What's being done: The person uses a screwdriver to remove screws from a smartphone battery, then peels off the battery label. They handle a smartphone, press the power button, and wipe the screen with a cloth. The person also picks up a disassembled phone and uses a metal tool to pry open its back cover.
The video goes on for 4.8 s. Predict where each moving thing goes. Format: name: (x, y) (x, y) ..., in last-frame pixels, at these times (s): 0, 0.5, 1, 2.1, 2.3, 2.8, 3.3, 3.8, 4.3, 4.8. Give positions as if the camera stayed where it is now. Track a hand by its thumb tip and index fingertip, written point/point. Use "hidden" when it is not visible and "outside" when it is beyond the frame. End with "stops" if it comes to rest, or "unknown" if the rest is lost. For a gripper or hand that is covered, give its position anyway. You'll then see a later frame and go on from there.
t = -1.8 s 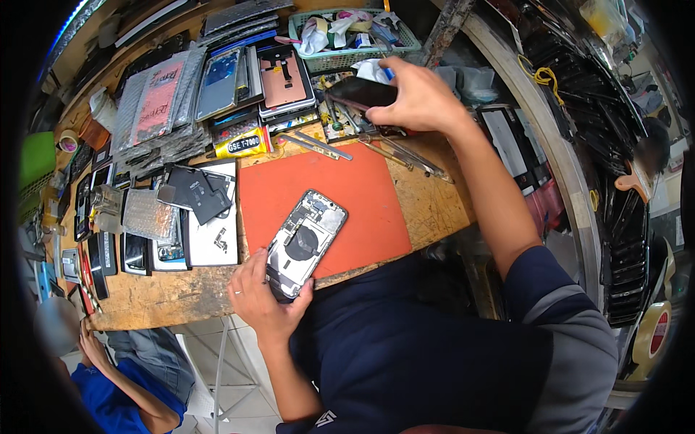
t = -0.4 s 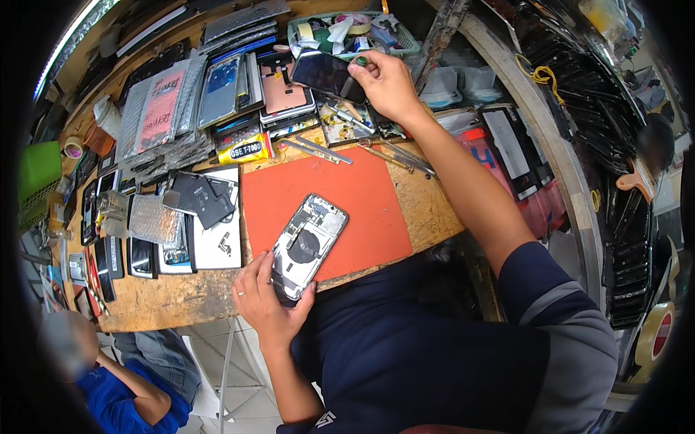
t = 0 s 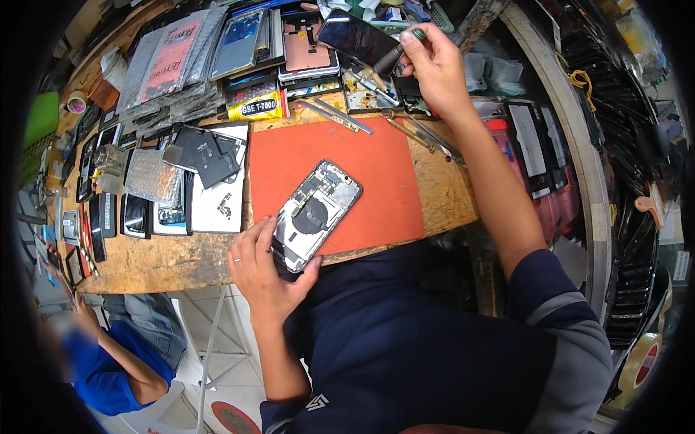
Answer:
black smartphone: (359, 41) (359, 41) (359, 41) (350, 35) (400, 92) (395, 200) stops
gray screwdriver with green cap: (393, 55) (388, 72) (423, 62) (193, 238) (196, 260) (185, 265) (175, 282) (179, 293) (190, 290) (198, 291)
left hand: (312, 257)/(272, 221) (368, 91)/(357, 91) (371, 71)/(375, 65) (231, 259)/(227, 261) (239, 260)/(234, 266) (219, 259)/(228, 257) (200, 266)/(208, 262) (217, 265)/(213, 270) (218, 266)/(225, 263) (234, 268)/(231, 273)
right hand: (400, 35)/(398, 40) (410, 38)/(403, 47) (451, 40)/(439, 47) (361, 63)/(378, 28) (409, 129)/(428, 77) (425, 242)/(430, 201) (444, 219)/(443, 183) (441, 213)/(434, 181) (401, 218)/(387, 178) (432, 199)/(418, 169)

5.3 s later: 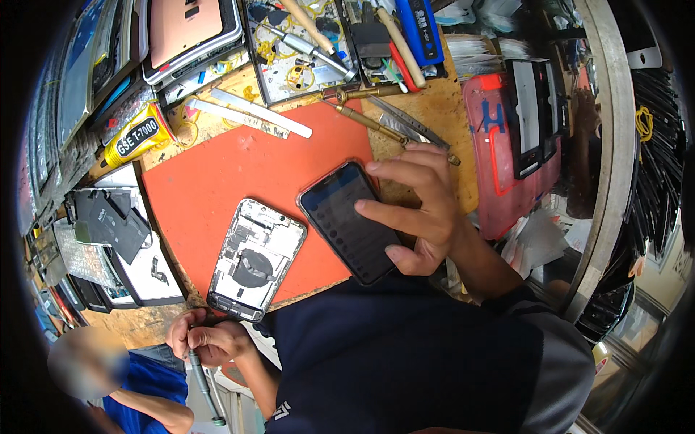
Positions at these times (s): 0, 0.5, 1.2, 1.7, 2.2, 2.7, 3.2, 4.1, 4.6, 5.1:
black smartphone: (354, 224) (354, 224) (354, 224) (354, 224) (354, 224) (354, 224) (354, 224) (397, 165) (369, 187) (369, 187)
gray screwdriver with green cap: (200, 375) (181, 367) (184, 370) (163, 363) (170, 367) (177, 367) (181, 394) (211, 375) (342, 308) (345, 253)
left hand: (188, 340)/(182, 322) (193, 336)/(191, 319) (199, 331)/(195, 323) (193, 344)/(195, 323) (189, 340)/(197, 322) (200, 334)/(200, 326) (201, 367)/(201, 347) (229, 343)/(233, 334) (346, 311)/(325, 318) (264, 291)/(206, 283)
right hand: (394, 248)/(375, 207) (409, 253)/(390, 212) (391, 233)/(370, 176) (379, 238)/(357, 172) (393, 239)/(371, 177) (412, 281)/(401, 258) (395, 296)/(384, 271) (396, 192)/(445, 146) (338, 333)/(317, 314) (349, 233)/(355, 241)

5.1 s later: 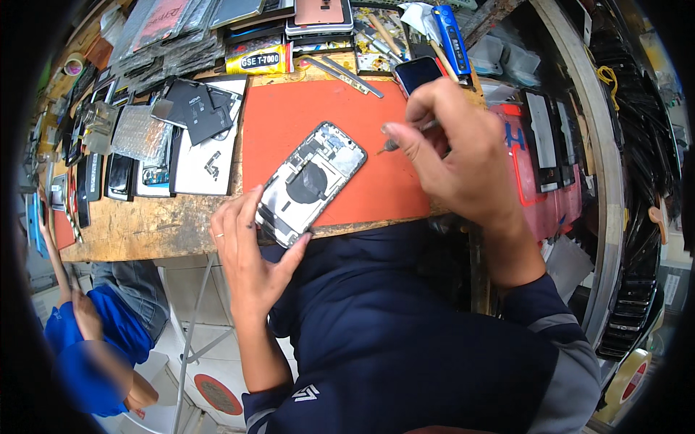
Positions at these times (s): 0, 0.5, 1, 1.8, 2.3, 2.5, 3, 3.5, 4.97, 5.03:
gray screwdriver with green cap: (402, 138) (354, 116) (347, 118) (339, 115) hidden hidden hidden (334, 136) (330, 109) (318, 121)
disassembled phone with exposed internals: (309, 184) (319, 196) (319, 196) (319, 197) (318, 197) (319, 196) (317, 196) (314, 197) (308, 201) (308, 201)
left hand: (297, 237)/(255, 187) (299, 246)/(250, 186) (300, 247)/(252, 183) (304, 246)/(250, 182) (302, 245)/(250, 182) (302, 245)/(251, 181) (301, 243)/(249, 180) (299, 242)/(250, 181) (237, 178)/(236, 192) (233, 187)/(235, 201)
right hand: (406, 127)/(412, 115) (340, 115)/(336, 90) (333, 117)/(321, 89) (329, 123)/(308, 93) (330, 125)/(311, 95) (329, 120)/(324, 103) (359, 138)/(335, 127) (354, 126)/(343, 123) (342, 101)/(328, 78) (333, 110)/(321, 87)

